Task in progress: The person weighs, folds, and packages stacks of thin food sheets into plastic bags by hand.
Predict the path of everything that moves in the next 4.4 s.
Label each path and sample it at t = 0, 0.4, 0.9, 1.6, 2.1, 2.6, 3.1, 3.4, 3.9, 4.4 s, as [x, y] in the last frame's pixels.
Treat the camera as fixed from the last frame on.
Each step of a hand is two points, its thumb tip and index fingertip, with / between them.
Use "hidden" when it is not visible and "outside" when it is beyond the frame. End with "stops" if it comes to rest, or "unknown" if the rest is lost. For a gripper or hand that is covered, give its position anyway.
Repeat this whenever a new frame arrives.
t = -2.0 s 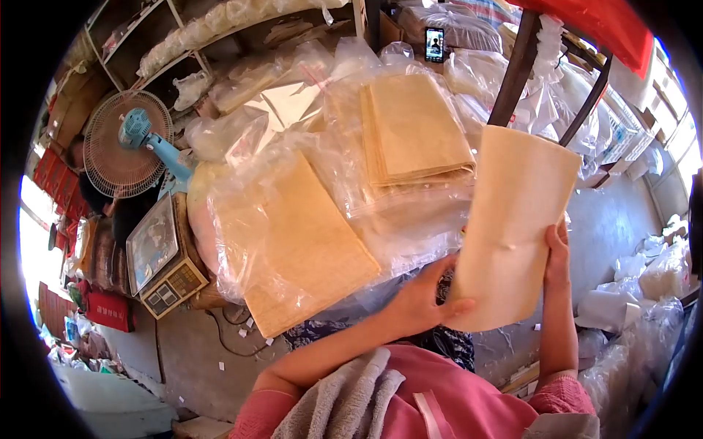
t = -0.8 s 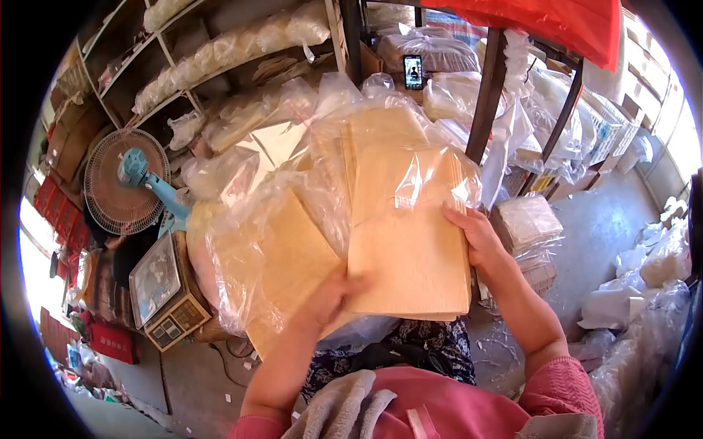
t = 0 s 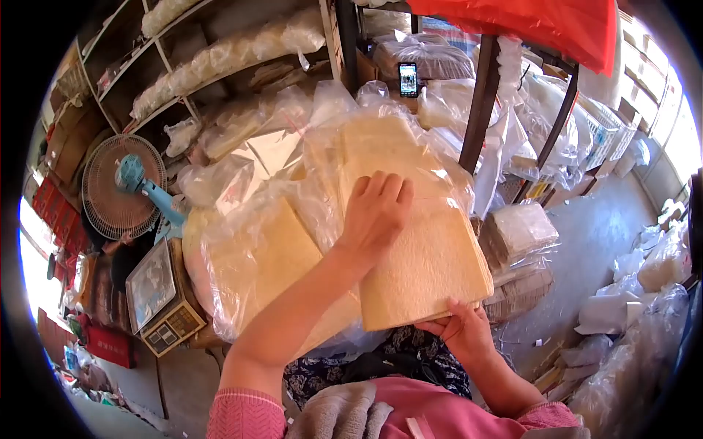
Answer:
folded stack of tan food sheets: [417, 244] [387, 168] [395, 154] [386, 172] [379, 168] [379, 172] stops
small clear packaging bag: [409, 192] [390, 166] [393, 159] [387, 180] [382, 176] [381, 181] [376, 187] stops
left hand: [398, 206]/[404, 185] [415, 209]/[418, 204] [414, 211]/[416, 205] [363, 254]/[370, 265] [337, 248]/[338, 260] [331, 250]/[337, 256] [316, 233]/[330, 249] [321, 232]/[335, 253] [326, 227]/[340, 247] [323, 237]/[326, 249]
right hand: [453, 298]/[440, 286] [428, 199]/[425, 188] [408, 163]/[409, 156] [392, 240]/[391, 235] [380, 221]/[373, 194] [386, 243]/[384, 231] [361, 240]/[364, 234] [338, 254]/[346, 245] [334, 255]/[346, 249] [532, 337]/[537, 332]

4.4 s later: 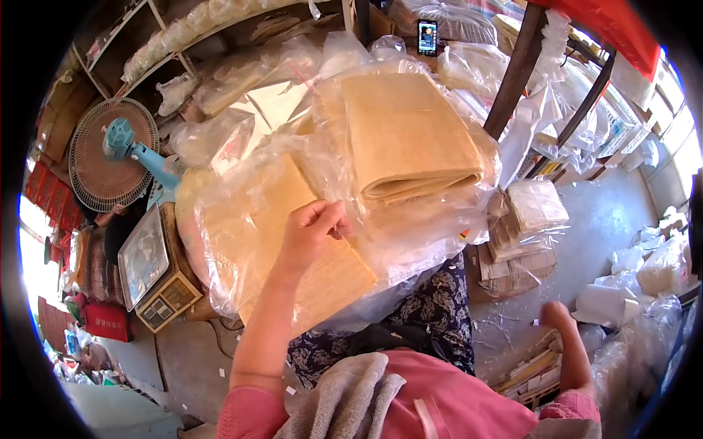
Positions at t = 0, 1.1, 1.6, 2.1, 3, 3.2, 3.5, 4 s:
folded stack of tan food sheets: [409, 134] [406, 131] [404, 131] [406, 132] [404, 136] [399, 135] [397, 137] [405, 198]
small clear packaging bag: [409, 147] [399, 137] [397, 137] [396, 139] [398, 139] [392, 138] [393, 139] [401, 196]
left hand: [340, 205]/[343, 218] [353, 164]/[359, 176] [356, 163]/[357, 179] [347, 164]/[349, 184] [346, 165]/[352, 182] [346, 167]/[353, 183] [345, 166]/[353, 178] [363, 253]/[383, 253]
right hand: [538, 320]/[543, 316] [465, 177]/[467, 175] [463, 163]/[473, 167] [481, 170]/[486, 161] [492, 144]/[498, 146] [462, 168]/[470, 139] [454, 148]/[467, 130] [486, 238]/[472, 205]

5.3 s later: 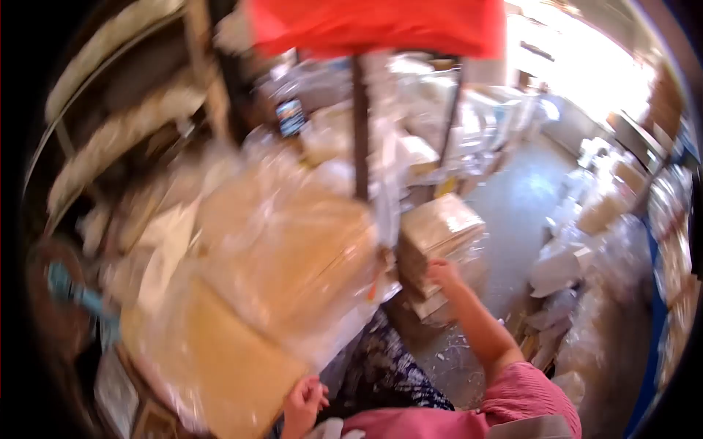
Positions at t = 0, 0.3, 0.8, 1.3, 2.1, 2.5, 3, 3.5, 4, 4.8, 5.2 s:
stack of tan food sheets: [231, 362] [231, 362] [230, 359] [230, 357] [208, 357] [210, 363] [210, 356] [122, 279] [75, 294] [110, 398] [124, 398]
stack of tan food sheets: hidden hidden hidden hidden hidden [254, 408] [264, 407] [232, 361] [222, 359] [232, 376] [223, 385]
left hand: [318, 386]/[318, 380] [237, 418]/[232, 414] unknown
right hand: [428, 265]/[429, 261] [371, 319]/[366, 316] unknown

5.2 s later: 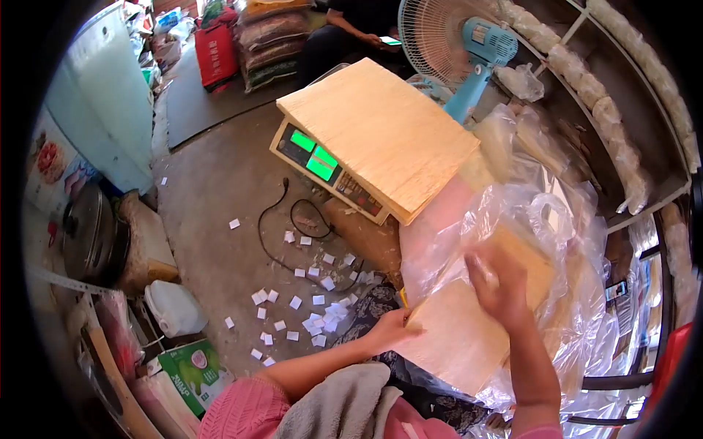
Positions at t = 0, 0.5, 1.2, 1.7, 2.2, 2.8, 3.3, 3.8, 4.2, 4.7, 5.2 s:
stack of tan food sheets: [376, 134] [376, 134] [376, 134] [376, 134] [356, 163] [158, 227] [415, 170] [486, 272] [490, 278] stops
stack of tan food sheets: [470, 320] [508, 299] [677, 286] [622, 222] [508, 38] [385, 133] stops
large clear plastic bag: [483, 241] [497, 290] [514, 322] [465, 328] [465, 328] [465, 328] [443, 413] [491, 438] outside outside hidden
left hand: [425, 331]/[426, 323] [462, 311]/[466, 294] [466, 288]/[473, 289] [420, 241]/[415, 230] [304, 171]/[310, 165] [137, 282]/[134, 260] [381, 263]/[376, 218] [469, 308]/[463, 311] outside/[495, 409] [487, 422]/[489, 412] [489, 381]/[494, 380]
right hand: [465, 271]/[462, 253] [494, 370]/[505, 349] unknown

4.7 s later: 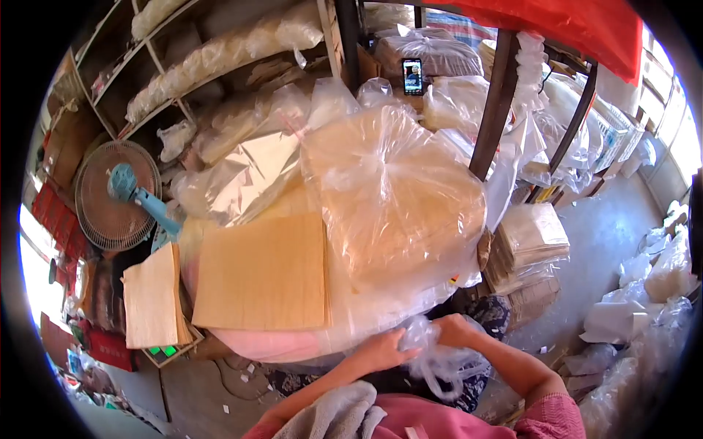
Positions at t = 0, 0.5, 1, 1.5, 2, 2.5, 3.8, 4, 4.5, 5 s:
stack of tan food sheets: [264, 272] [264, 272] [264, 272] [264, 272] [256, 274] [273, 266] [265, 284] [266, 283] [269, 281] [207, 224]
left hand: [409, 343]/[405, 330] [367, 315]/[368, 309] [364, 308]/[367, 300] [365, 316]/[367, 309] [323, 312]/[324, 306] [205, 311]/[195, 307] [214, 348]/[221, 336] [219, 346]/[223, 335] [225, 351]/[223, 343] [213, 358]/[194, 348]
right hand: [434, 341]/[432, 328] [429, 290]/[434, 286] [423, 286]/[427, 283] [425, 294]/[427, 290] [410, 357]/[406, 353] [318, 323]/[333, 297] [238, 347]/[234, 333] [240, 345]/[235, 330] [233, 329]/[241, 319] [212, 290]/[206, 275]

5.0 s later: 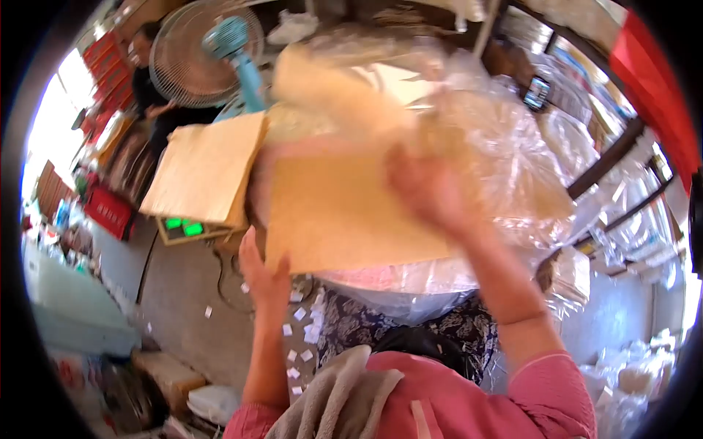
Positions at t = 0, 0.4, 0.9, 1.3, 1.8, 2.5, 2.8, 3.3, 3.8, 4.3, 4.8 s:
stack of tan food sheets: [351, 110] [354, 216] [354, 216] [354, 216] [354, 216] [348, 222] [347, 230] [338, 165] [374, 157] [377, 202] [440, 202]
left hand: [285, 254]/[265, 233] [345, 434]/[379, 425] outside outside [261, 397]/[276, 382] [270, 273]/[292, 259] [287, 242]/[286, 226] [250, 229]/[230, 204] [389, 237]/[370, 193] [335, 181]/[333, 150] [439, 201]/[425, 182]
right hand: [386, 171]/[380, 152] [454, 350]/[413, 329] unknown

